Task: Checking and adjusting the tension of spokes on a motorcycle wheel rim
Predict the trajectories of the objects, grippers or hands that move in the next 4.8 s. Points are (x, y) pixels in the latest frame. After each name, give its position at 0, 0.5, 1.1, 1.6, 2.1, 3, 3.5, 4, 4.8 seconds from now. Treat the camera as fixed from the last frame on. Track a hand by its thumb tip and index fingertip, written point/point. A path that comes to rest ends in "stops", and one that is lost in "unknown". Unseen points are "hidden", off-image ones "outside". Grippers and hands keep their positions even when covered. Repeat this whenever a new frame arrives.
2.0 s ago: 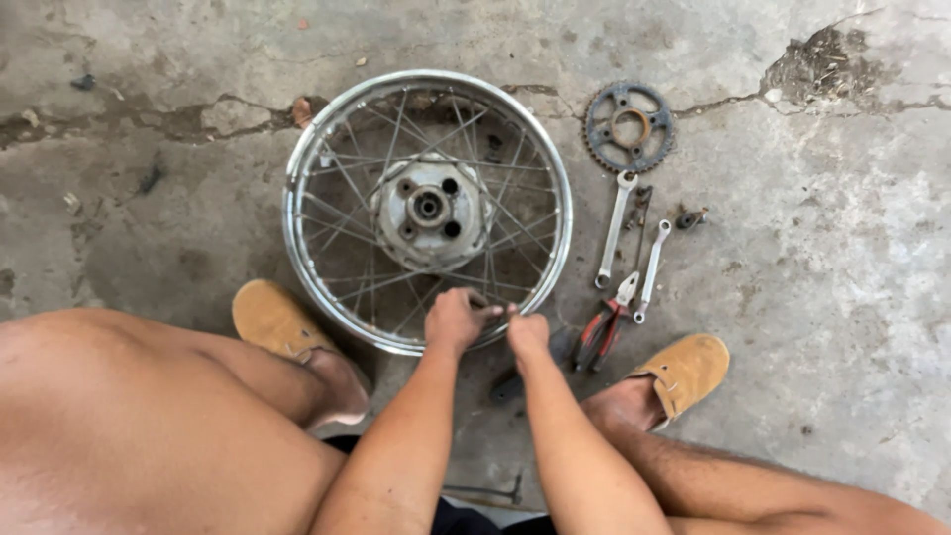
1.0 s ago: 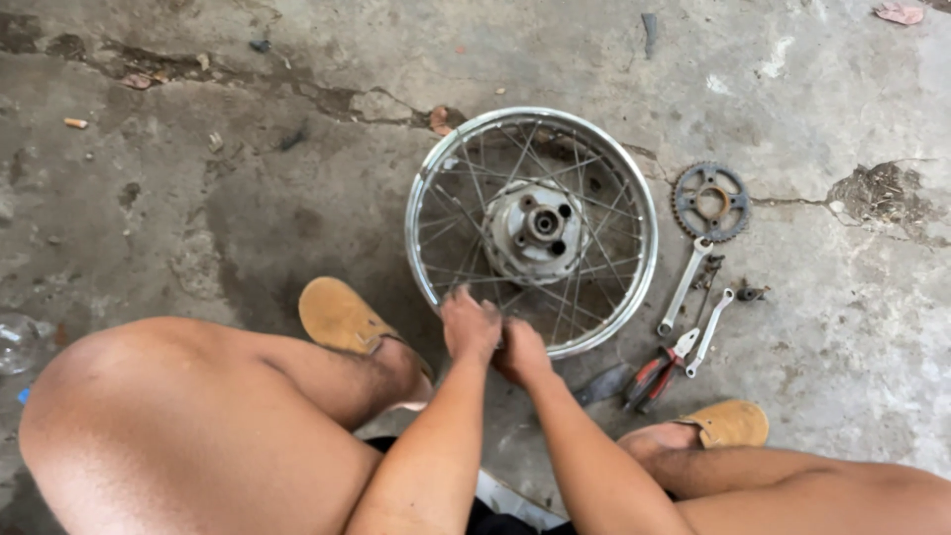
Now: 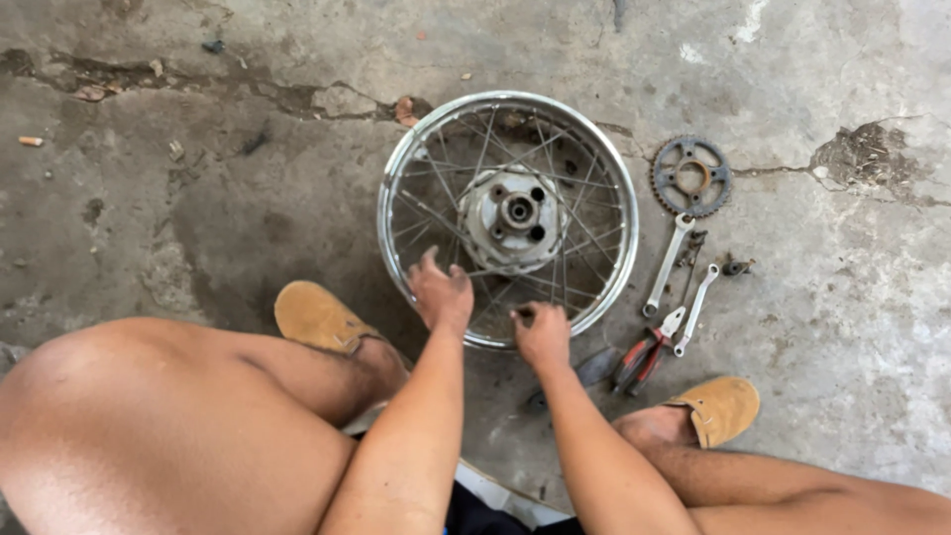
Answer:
spoked motorcycle wheel rim with hub: (508, 220) (505, 218) (507, 219) (516, 221) (518, 223) stops
left hand: (453, 269)/(436, 251) (482, 289)/(450, 265) (475, 290)/(451, 268) (490, 309)/(490, 296) (438, 270)/(446, 226) (473, 271)/(448, 211) (469, 271)/(465, 268) (479, 270)/(476, 253) (499, 298)/(495, 300)
right hand: (511, 316)/(524, 312) (491, 339)/(495, 324) (501, 328)/(508, 319) (518, 317)/(530, 309) (526, 317)/(533, 304) (508, 289)/(509, 293) (507, 308)/(508, 310) (474, 340)/(483, 334) (520, 318)/(520, 318)

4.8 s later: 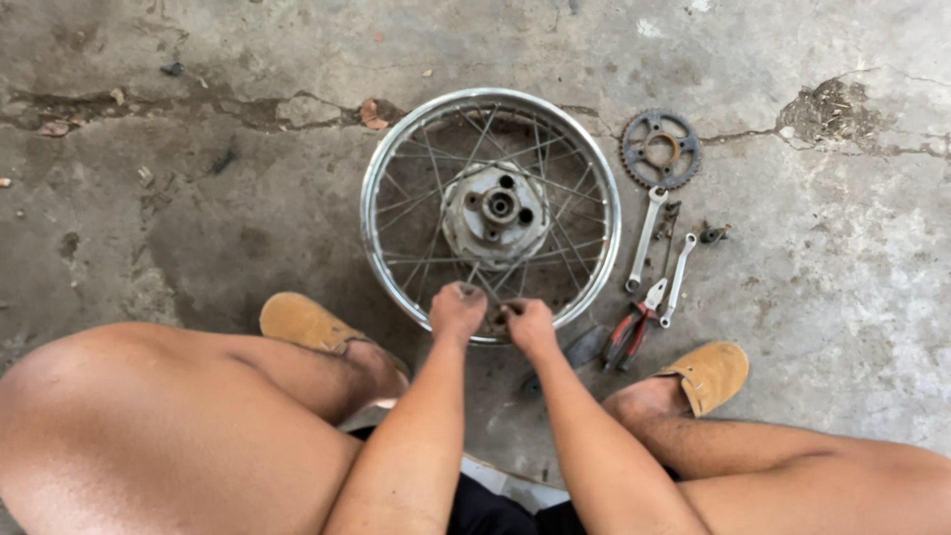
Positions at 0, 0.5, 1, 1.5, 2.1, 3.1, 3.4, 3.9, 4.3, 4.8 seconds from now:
loose thin metal spoke: (474, 275) (474, 279) (471, 279) (490, 291) (501, 287) (483, 275) (492, 275) (506, 279) (478, 295) (493, 289)
left hand: (478, 292)/(475, 295) (478, 287)/(475, 291) (469, 298)/(467, 298) (501, 293)/(494, 298) (479, 293)/(474, 295) (462, 287)/(461, 291) (465, 289)/(464, 293) (466, 291)/(464, 293) (457, 273)/(459, 298) (474, 290)/(471, 294)
right hand: (502, 310)/(502, 310) (492, 296)/(492, 300) (501, 298)/(495, 304) (509, 312)/(509, 303) (531, 309)/(530, 306) (498, 270)/(508, 251) (513, 250)/(514, 252) (556, 265)/(547, 263) (470, 322)/(474, 317) (521, 299)/(516, 288)

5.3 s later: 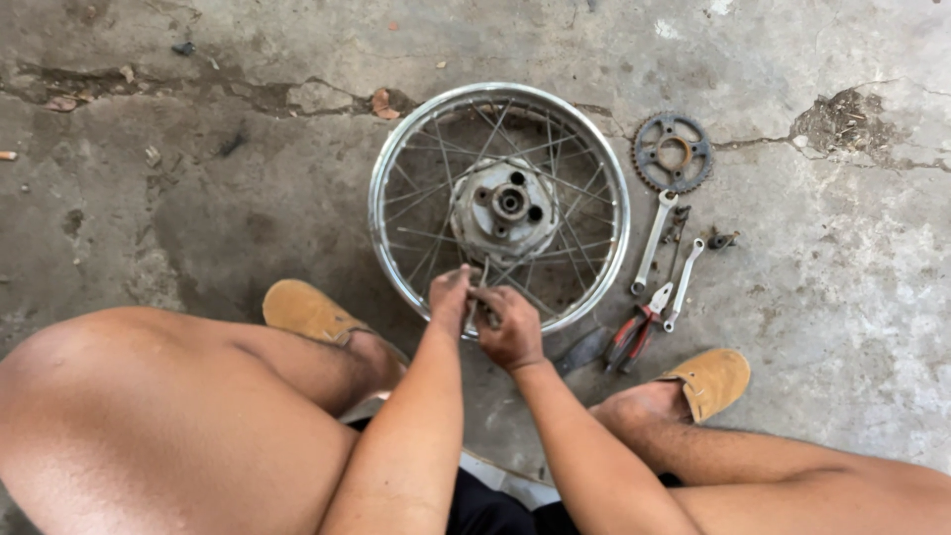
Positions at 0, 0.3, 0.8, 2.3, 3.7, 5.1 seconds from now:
loose thin metal spoke: (478, 293) (488, 308) (492, 290) (420, 232) (428, 227) (438, 255)
left hand: (471, 265)/(471, 275) (484, 266)/(482, 276) (483, 269)/(482, 278) (413, 229)/(423, 239) (415, 219)/(416, 225) (405, 215)/(418, 215)
right hand: (478, 309)/(470, 291) (484, 312)/(481, 301) (491, 297)/(490, 289) (468, 286)/(462, 268) (463, 282)/(460, 276) (461, 250)/(463, 250)

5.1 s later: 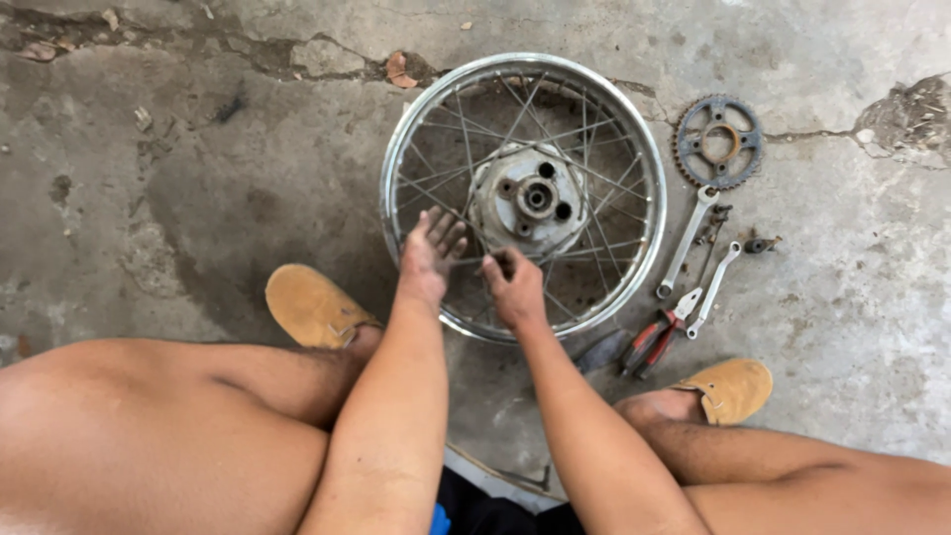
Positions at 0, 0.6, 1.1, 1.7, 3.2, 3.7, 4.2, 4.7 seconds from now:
loose thin metal spoke: (458, 262) (479, 280) (471, 302) (489, 304) (522, 270) (548, 272) (500, 282) (496, 275)
left hand: (423, 213)/(437, 210) (457, 250)/(463, 249) (447, 263)/(461, 286) (465, 238)/(474, 264) (515, 266)/(519, 256) (502, 275)/(509, 272) (501, 260)/(503, 265) (478, 256)/(478, 257)
right hand: (485, 263)/(486, 260) (500, 275)/(502, 274) (498, 288)/(500, 291) (516, 274)/(513, 281) (535, 286)/(532, 267) (590, 261)/(592, 262) (520, 307)/(512, 290) (524, 309)/(536, 272)

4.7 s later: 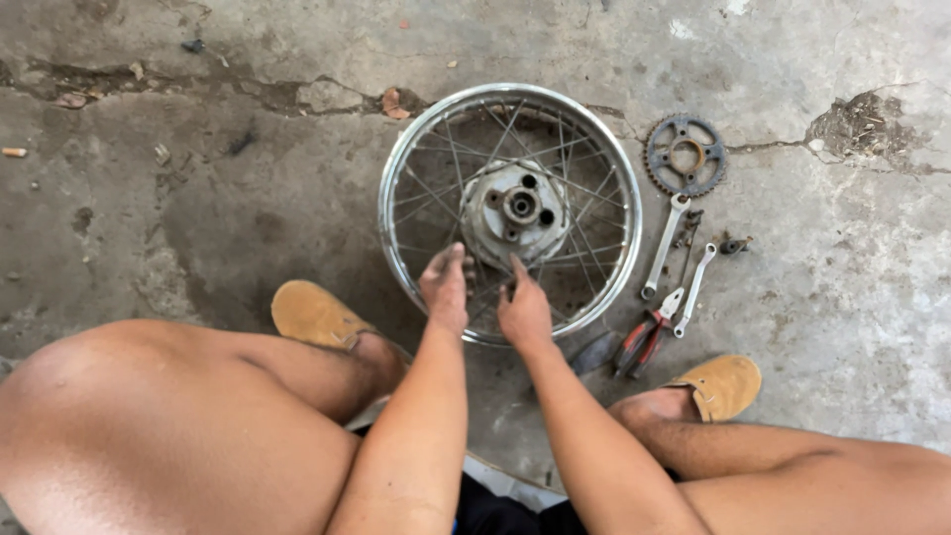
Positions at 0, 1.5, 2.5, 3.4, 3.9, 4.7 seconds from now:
spoked motorcycle wheel rim with hub: (510, 214) (510, 214) (510, 214) (503, 209) (478, 202) (478, 202)
loose thin metal spoke: (475, 265) (455, 259) (474, 278) (473, 285) hidden hidden
left hand: (458, 249)/(460, 252) (440, 246)/(456, 267) (476, 303)/(467, 300) (475, 305)/(472, 295) (497, 316)/(482, 308) (548, 324)/(549, 316)
right hand: (502, 291)/(511, 258) (505, 294)/(509, 258) (537, 313)/(540, 298) (533, 292)/(539, 300) (514, 308)/(517, 308) (568, 334)/(569, 337)

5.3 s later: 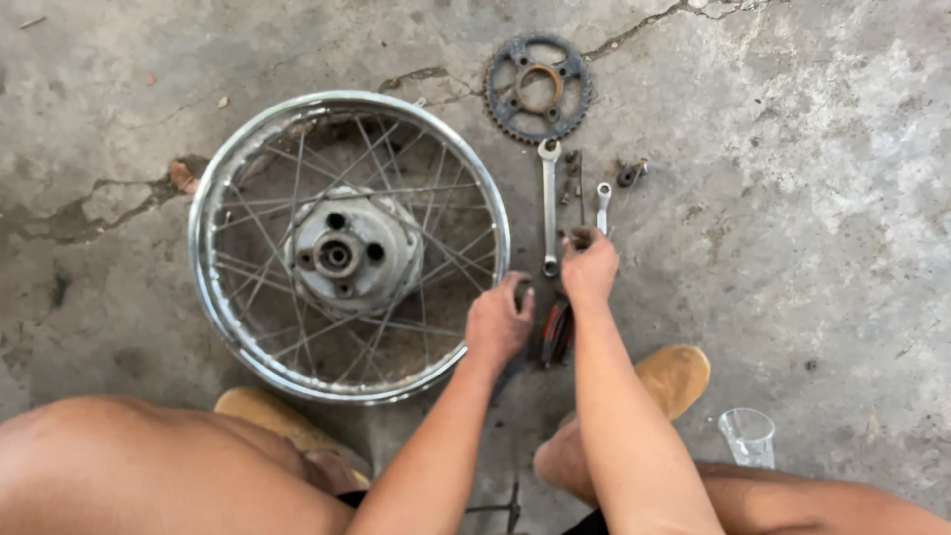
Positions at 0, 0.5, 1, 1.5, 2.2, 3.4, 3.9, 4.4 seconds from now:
loose thin metal spoke: hidden hidden hidden hidden hidden (406, 301) (428, 303) (432, 300)
left hand: (528, 293)/(527, 283) (564, 218)/(559, 211) (562, 203)/(554, 196) (573, 197)/(565, 203) (536, 215)/(540, 229) (414, 330)/(412, 329) (429, 318)/(430, 318) (432, 315)/(432, 312)
right hand: (566, 243)/(574, 237) (566, 244)/(565, 241) (605, 190)/(608, 186) (588, 177)/(601, 173) (572, 182)/(551, 198) (441, 327)/(446, 319) (448, 344)/(454, 344) (467, 336)/(467, 352)

